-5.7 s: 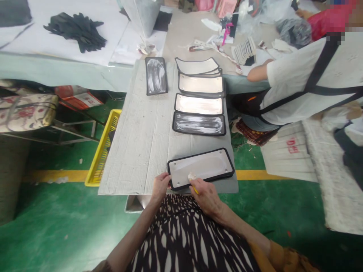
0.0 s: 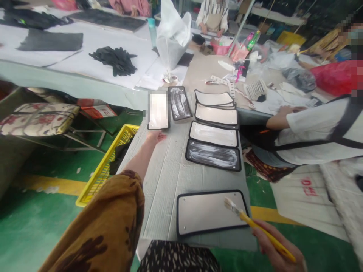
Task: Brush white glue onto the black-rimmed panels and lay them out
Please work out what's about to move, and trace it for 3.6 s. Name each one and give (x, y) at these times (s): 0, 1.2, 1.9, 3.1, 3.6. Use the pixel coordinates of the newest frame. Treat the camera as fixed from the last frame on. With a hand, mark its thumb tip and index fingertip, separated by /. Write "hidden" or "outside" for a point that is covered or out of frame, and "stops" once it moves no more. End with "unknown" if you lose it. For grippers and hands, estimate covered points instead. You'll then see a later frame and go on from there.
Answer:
yellow-handled glue brush: hidden (194, 200) (250, 200) (206, 208) (251, 202)
black-rimmed pale panel: (213, 212) (206, 201) stops
left hand: (162, 128)/(163, 129) (175, 210)/(175, 213) (176, 208)/(177, 209) (177, 213)/(179, 212) (177, 212)/(179, 208)

